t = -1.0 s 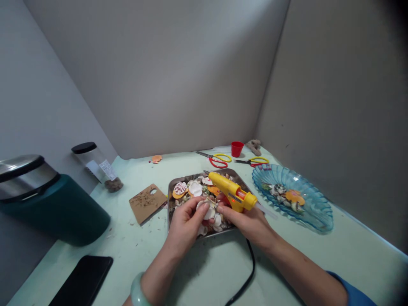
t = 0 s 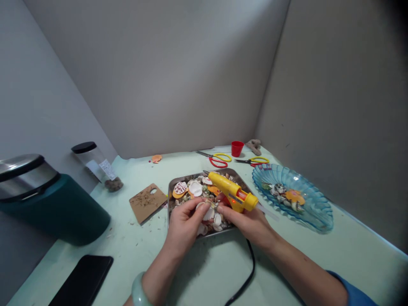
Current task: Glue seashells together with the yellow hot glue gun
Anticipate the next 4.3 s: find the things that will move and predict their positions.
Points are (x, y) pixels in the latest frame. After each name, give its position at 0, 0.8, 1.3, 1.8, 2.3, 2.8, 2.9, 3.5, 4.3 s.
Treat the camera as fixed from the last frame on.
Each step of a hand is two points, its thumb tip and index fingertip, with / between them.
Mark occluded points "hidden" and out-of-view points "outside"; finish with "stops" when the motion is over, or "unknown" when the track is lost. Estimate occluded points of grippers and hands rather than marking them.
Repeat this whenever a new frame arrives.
left hand: (210, 202)/(213, 206) (213, 202)/(215, 204) (209, 201)/(214, 205) (210, 201)/(214, 201) (210, 201)/(213, 200) (209, 199)/(212, 203) (208, 199)/(211, 204) (208, 200)/(208, 204) (213, 205)/(207, 199)
right hand: (218, 205)/(216, 198) (218, 205)/(216, 201) (218, 208)/(215, 207) (218, 208)/(216, 208) (218, 207)/(215, 207) (218, 208)/(217, 207) (218, 208)/(217, 208) (218, 206)/(217, 202) (219, 204)/(217, 199)

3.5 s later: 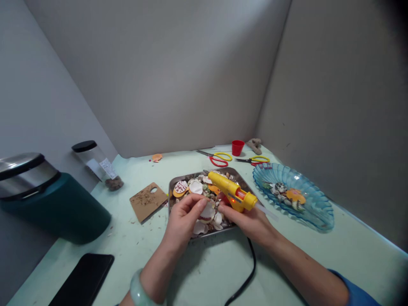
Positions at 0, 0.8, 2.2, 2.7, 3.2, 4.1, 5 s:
yellow hot glue gun: (232, 190) (233, 189) (233, 189) (235, 189) (236, 190) (226, 199) (227, 199)
white glued seashell cluster: (207, 210) (207, 209) (208, 210) (208, 209) (201, 205) (195, 201) (196, 200)
left hand: (209, 199)/(208, 203) (214, 203)/(207, 198) (216, 204)/(211, 203) (214, 201)/(210, 200) (204, 197)/(198, 191) (197, 193)/(194, 195) (199, 194)/(193, 194)
right hand: (219, 205)/(217, 201) (219, 202)/(218, 198) (219, 202)/(218, 197) (219, 201)/(218, 196) (221, 203)/(218, 205) (219, 213)/(213, 211) (219, 212)/(214, 211)

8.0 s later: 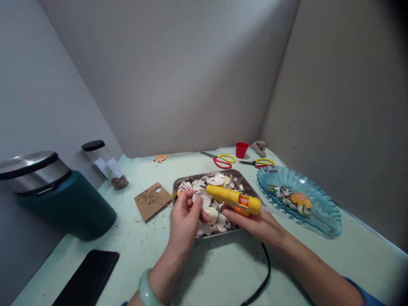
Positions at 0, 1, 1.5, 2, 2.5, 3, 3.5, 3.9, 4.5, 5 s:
yellow hot glue gun: (233, 199) (240, 192) (242, 192) (243, 193) (242, 192) (242, 191) (240, 195) (240, 195) (242, 196) (241, 198)
white glued seashell cluster: (202, 201) (214, 208) (216, 210) (217, 211) (217, 211) (214, 209) (213, 211) (214, 211) (217, 214) (217, 215)
left hand: (204, 195)/(198, 195) (217, 204)/(218, 206) (220, 207)/(220, 209) (222, 209)/(220, 209) (224, 208)/(220, 208) (221, 204)/(217, 203) (221, 202)/(217, 207) (222, 203)/(219, 206) (221, 205)/(219, 207) (220, 205)/(220, 209)
right hand: (224, 210)/(221, 213) (225, 201)/(223, 199) (226, 201)/(224, 197) (227, 201)/(223, 198) (227, 201)/(224, 198) (226, 201)/(224, 196) (225, 206)/(222, 202) (224, 204)/(224, 200) (225, 204)/(222, 200) (226, 206)/(222, 203)

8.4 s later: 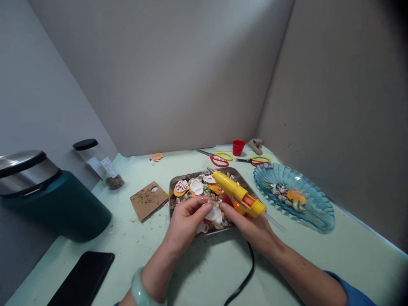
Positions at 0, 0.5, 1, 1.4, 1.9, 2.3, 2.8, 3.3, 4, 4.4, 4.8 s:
yellow hot glue gun: hidden (237, 193) (236, 193) (236, 193) (234, 196) (236, 193) (231, 195) (229, 200) (226, 200) (229, 196) (229, 187)
white glued seashell cluster: (214, 212) (213, 213) (213, 212) (213, 211) (210, 210) (212, 211) (202, 207) (195, 202) (196, 202) (199, 198) (203, 187)
left hand: (216, 203)/(216, 200) (217, 204)/(212, 202) (215, 203)/(212, 203) (213, 201)/(212, 202) (209, 199)/(211, 203) (218, 205)/(215, 201) (205, 194)/(200, 197) (193, 191)/(190, 191) (195, 192)/(191, 195) (201, 188)/(196, 190) (204, 179)/(201, 182)

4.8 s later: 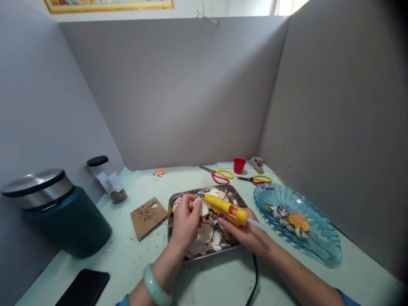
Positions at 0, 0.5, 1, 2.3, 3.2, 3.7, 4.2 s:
yellow hot glue gun: (226, 209) (225, 201) (225, 202) (227, 204) (227, 202) (226, 192) (228, 191)
white glued seashell cluster: (201, 207) (201, 199) (199, 199) (196, 198) (199, 200) (203, 202) (206, 206)
left hand: (202, 199)/(199, 202) (202, 191)/(199, 194) (201, 191)/(196, 193) (197, 191)/(194, 193) (200, 192)/(197, 195) (206, 196)/(201, 197) (210, 199)/(205, 199)
right hand: (220, 219)/(216, 215) (218, 208)/(216, 208) (218, 211)/(216, 211) (219, 213)/(216, 213) (220, 212)/(217, 212) (214, 201)/(216, 199) (215, 200)/(216, 198)

